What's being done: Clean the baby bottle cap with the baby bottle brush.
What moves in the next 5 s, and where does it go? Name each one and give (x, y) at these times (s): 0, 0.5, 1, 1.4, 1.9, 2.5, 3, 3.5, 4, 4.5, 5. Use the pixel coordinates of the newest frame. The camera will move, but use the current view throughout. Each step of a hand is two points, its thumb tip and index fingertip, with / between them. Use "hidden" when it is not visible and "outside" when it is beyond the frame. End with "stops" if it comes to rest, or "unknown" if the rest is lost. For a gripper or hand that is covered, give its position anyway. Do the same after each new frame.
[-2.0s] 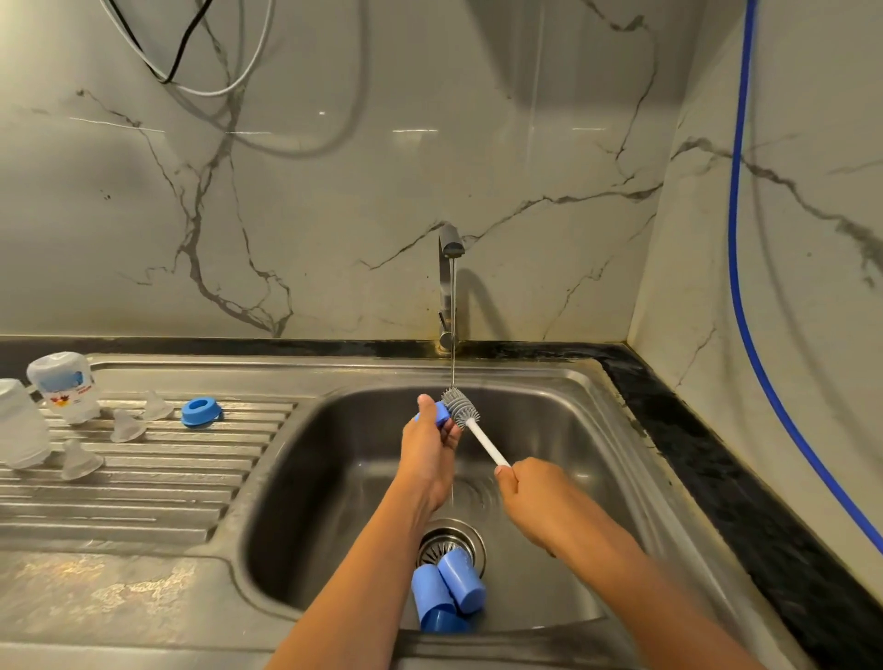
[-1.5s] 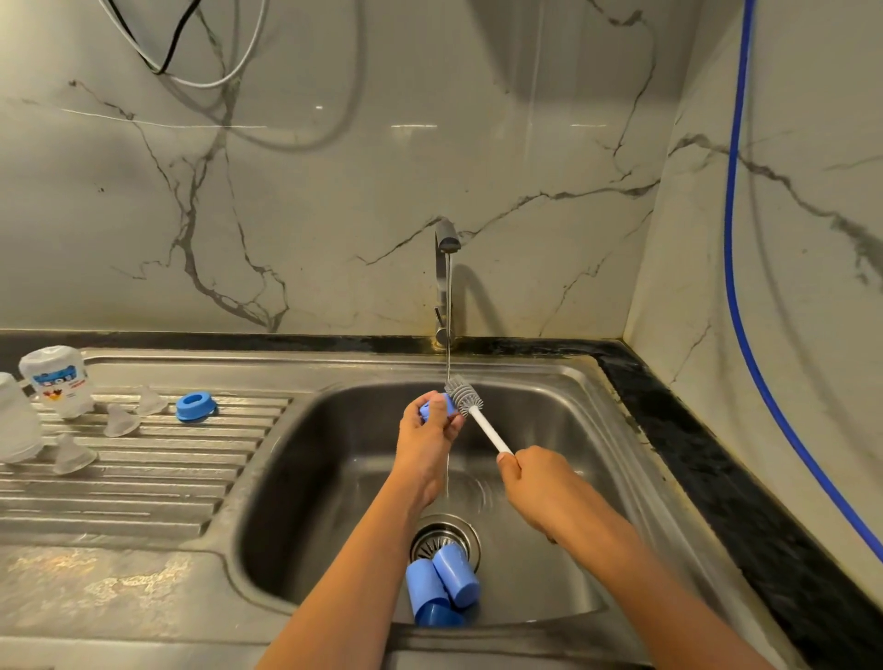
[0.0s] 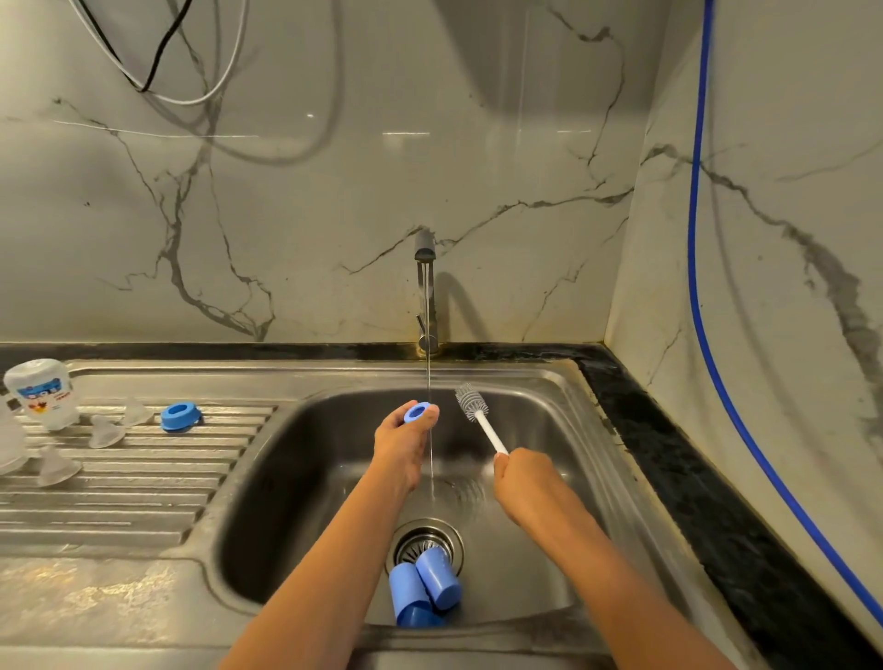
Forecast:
grey and white bottle brush: (495, 441) (495, 438) (466, 455) (457, 457) (450, 461) (442, 465) (445, 465) (449, 459) (458, 445) (442, 461) (451, 454)
periwinkle blue bottle ring: (418, 413) (429, 381) (427, 402) (414, 414) (398, 423) (399, 429) (400, 428) (401, 422) (427, 411) (403, 416) (406, 417)
left hand: (438, 411)/(427, 404) (431, 366)/(428, 378) (418, 390)/(437, 412) (408, 398)/(428, 419) (393, 412)/(405, 427) (394, 416)/(407, 432) (393, 415)/(409, 431) (393, 411)/(407, 424) (421, 404)/(436, 412) (395, 407)/(406, 419) (399, 405)/(414, 424)
right hand: (503, 447)/(508, 462) (503, 443)/(509, 460) (480, 458)/(491, 484) (470, 462)/(483, 491) (464, 465)/(479, 498) (456, 464)/(472, 490) (459, 470)/(474, 499) (463, 458)/(474, 487) (466, 454)/(481, 485) (446, 469)/(468, 496) (457, 464)/(472, 491)

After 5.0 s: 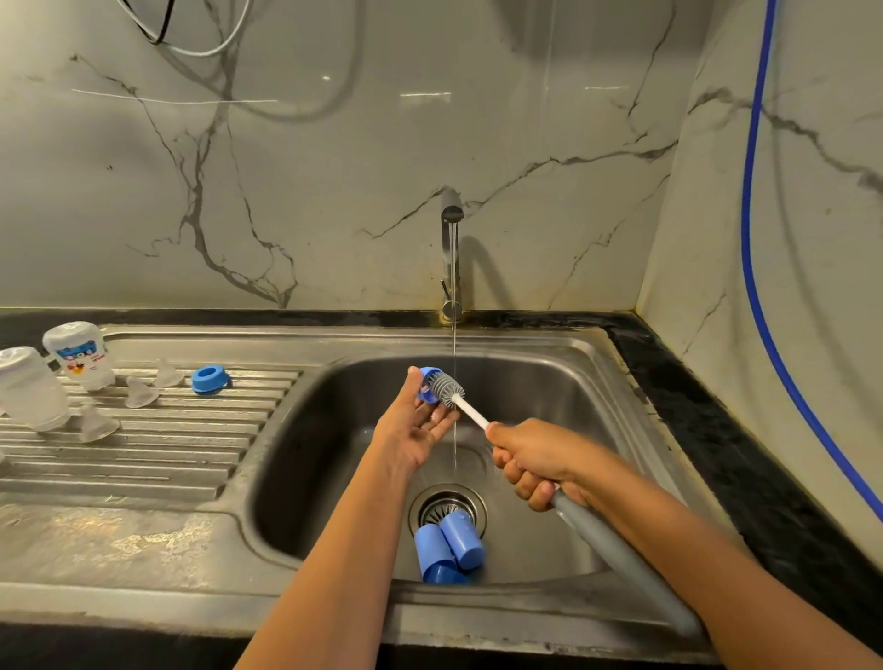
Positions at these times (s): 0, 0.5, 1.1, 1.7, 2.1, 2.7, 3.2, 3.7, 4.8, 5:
grey and white bottle brush: (479, 419) (482, 424) (476, 423) (467, 431) (479, 427) (474, 413) (520, 405) stops
periwinkle blue bottle ring: (430, 383) (434, 387) (431, 384) (432, 384) (447, 386) (436, 377) (448, 362) (455, 374) (454, 355) (454, 350)
left hand: (424, 370)/(439, 390) (430, 376)/(443, 396) (429, 372)/(442, 391) (427, 369)/(440, 392) (447, 377)/(453, 394) (433, 365)/(447, 375) (450, 352)/(448, 364) (442, 369)/(460, 376) (456, 345)/(455, 348) (474, 352)/(452, 337)
right hand: (484, 429)/(501, 456) (494, 431)/(502, 463) (484, 430)/(498, 470) (475, 437)/(486, 472) (490, 431)/(496, 460) (473, 420)/(501, 438) (528, 421)/(528, 444) (536, 415)/(538, 442) stops

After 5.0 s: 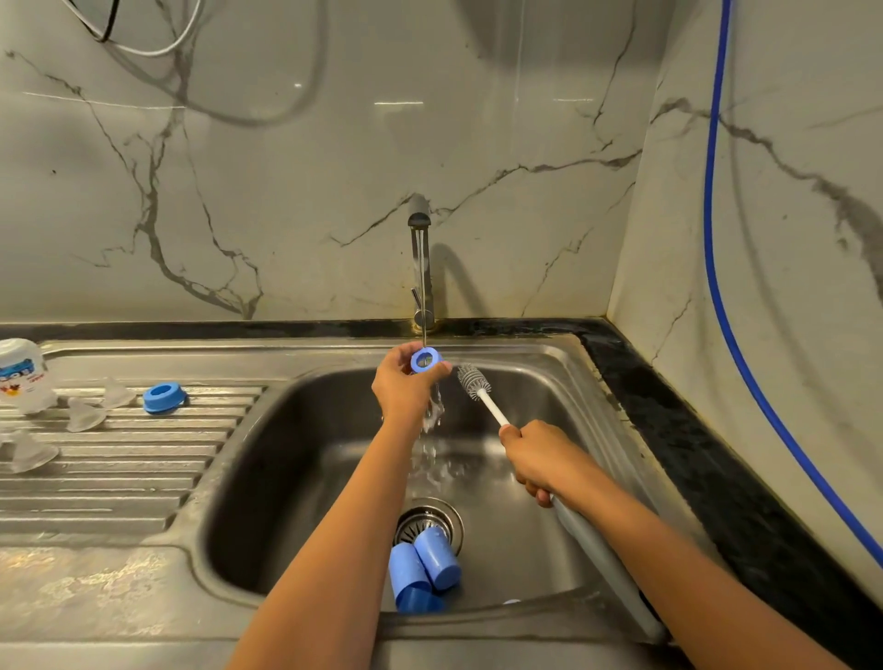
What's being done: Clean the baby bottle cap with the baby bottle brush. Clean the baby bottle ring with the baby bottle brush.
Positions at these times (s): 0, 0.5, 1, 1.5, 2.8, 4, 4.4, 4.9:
grey and white bottle brush: (498, 414) (499, 414) (500, 413) (495, 414) (317, 428) (506, 406) (513, 403) (505, 404)
periwinkle blue bottle ring: (425, 361) (424, 371) (437, 369) (409, 368) (135, 412) (133, 427) stops
left hand: (446, 362)/(422, 347) (409, 369)/(437, 378) (434, 367)/(433, 363) (433, 367)/(404, 358) (156, 423)/(127, 399) (437, 449)/(436, 425) (496, 574)/(511, 547) (499, 610)/(514, 588)
right hand: (507, 425)/(507, 460) (510, 424)/(512, 455) (510, 423)/(510, 450) (505, 422)/(508, 452) (332, 437)/(336, 473) (520, 421)/(524, 449) (521, 412)/(527, 440) (516, 415)/(522, 441)

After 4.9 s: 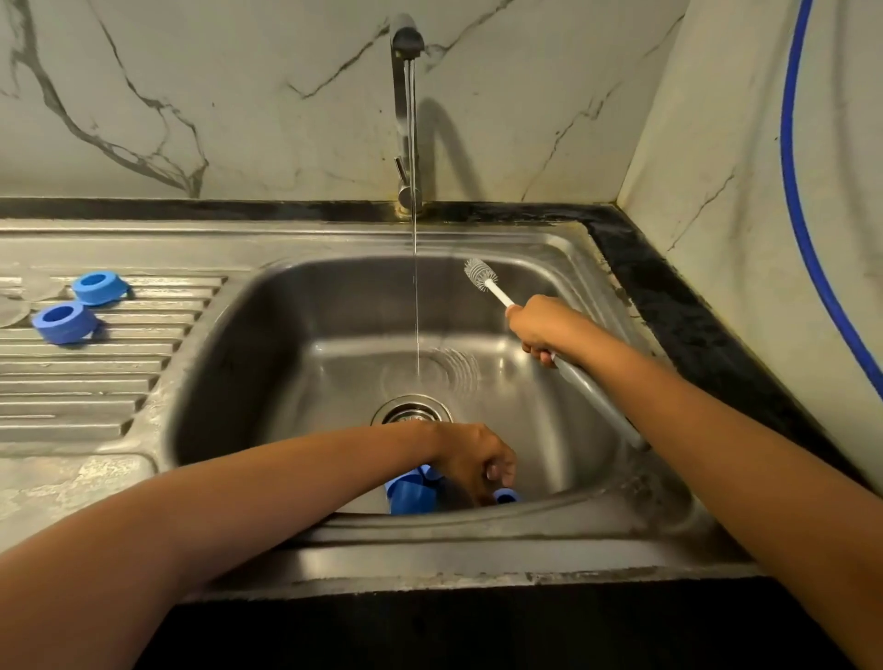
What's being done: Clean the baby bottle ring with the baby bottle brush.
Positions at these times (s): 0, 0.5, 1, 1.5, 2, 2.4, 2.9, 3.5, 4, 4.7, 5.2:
grey and white bottle brush: (505, 300) (508, 300) (500, 297) (496, 320) (488, 313) (479, 313) (456, 337) (470, 317) (470, 310) (493, 305) (484, 304)
periwinkle blue bottle ring: (505, 496) (490, 394) (413, 260) (421, 258) (416, 241) (414, 267) (378, 301) (403, 291) (417, 293) (425, 285) (404, 269)
left hand: (489, 498)/(504, 478) (493, 393)/(461, 389) (400, 253)/(415, 267) (429, 240)/(417, 257) (418, 233)/(420, 248) (411, 250)/(423, 259) (369, 282)/(386, 289) (395, 277)/(405, 274) (408, 277)/(419, 271) (431, 281)/(423, 281) (407, 273)/(403, 266)
right hand: (516, 312)/(521, 339) (520, 315)/(523, 343) (508, 309)/(510, 344) (505, 340)/(503, 367) (496, 328)/(494, 364) (494, 321)/(493, 355) (469, 340)/(490, 386) (482, 325)/(503, 370) (481, 318)/(503, 365) (505, 313)/(520, 359) (494, 314)/(502, 363)

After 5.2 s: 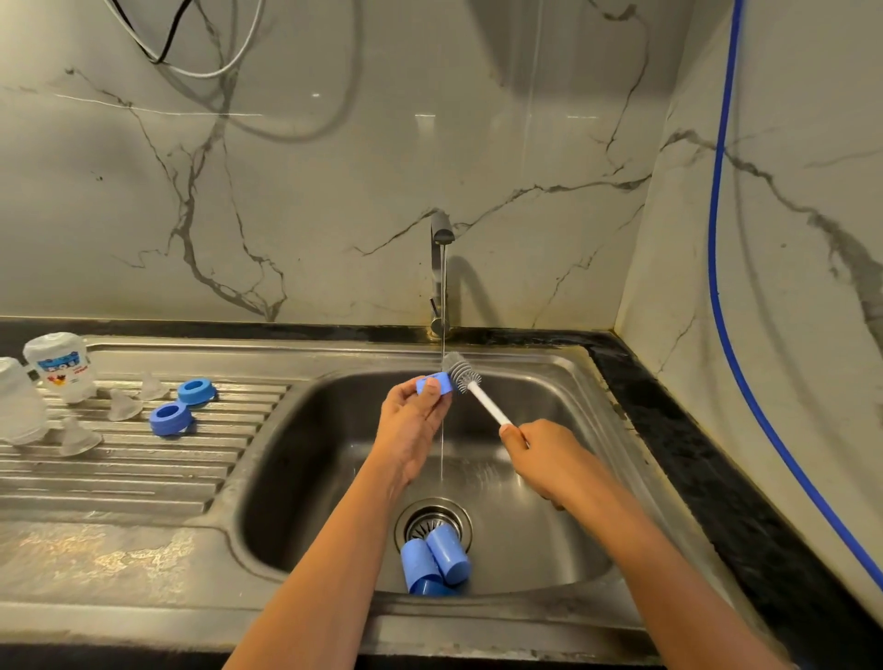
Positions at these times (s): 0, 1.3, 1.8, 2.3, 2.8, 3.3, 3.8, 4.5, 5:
grey and white bottle brush: (497, 413) (477, 429) (483, 425) (475, 428) (473, 425) (477, 425) (481, 422) (494, 417) (492, 417)
periwinkle blue bottle ring: (435, 384) (408, 387) (419, 390) (411, 394) (411, 387) (407, 390) (414, 386) (434, 395) (434, 392)
left hand: (437, 387)/(433, 381) (405, 372)/(431, 382) (415, 373)/(435, 384) (411, 376)/(434, 383) (407, 375)/(430, 378) (430, 372)/(430, 382) (430, 383)/(432, 378) (459, 383)/(462, 395) (442, 380)/(433, 378)
right hand: (505, 422)/(512, 463) (487, 435)/(495, 478) (491, 434)/(498, 472) (484, 434)/(498, 475) (484, 433)/(498, 475) (485, 433)/(499, 474) (491, 429)/(500, 469) (501, 423)/(515, 464) (502, 425)/(516, 465)

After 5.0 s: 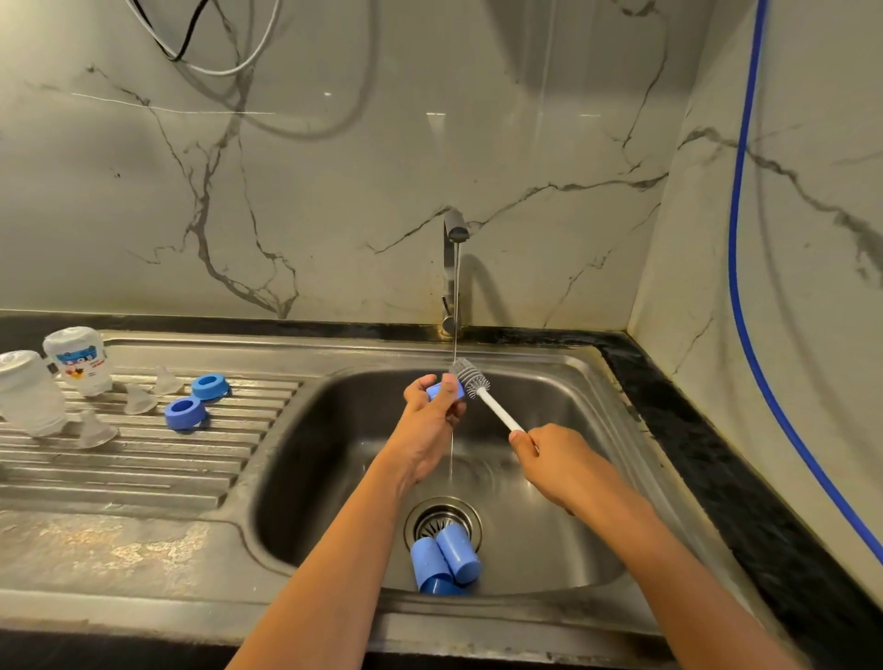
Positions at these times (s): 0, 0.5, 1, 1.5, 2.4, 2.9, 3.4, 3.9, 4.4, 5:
grey and white bottle brush: (505, 417) (510, 419) (530, 415) (547, 405) (483, 437) (492, 438) (489, 441) (517, 427) (489, 449) (494, 438)
periwinkle blue bottle ring: (446, 391) (444, 385) (460, 399) (457, 351) (432, 404) (437, 409) (435, 409) (433, 413) (445, 406) (443, 409)
left hand: (454, 379)/(445, 377) (447, 383)/(452, 380) (467, 400)/(464, 389) (456, 339)/(460, 355) (426, 397)/(439, 410) (430, 402)/(444, 414) (428, 404)/(438, 416) (426, 406)/(433, 417) (433, 398)/(445, 412) (435, 404)/(446, 416)
right hand: (515, 425)/(529, 466) (517, 424)/(529, 462) (541, 421)/(548, 444) (558, 409)/(563, 433) (499, 439)/(504, 464) (510, 438)/(517, 463) (503, 445)/(522, 480) (530, 428)/(546, 459) (504, 452)/(523, 482) (509, 442)/(531, 481)

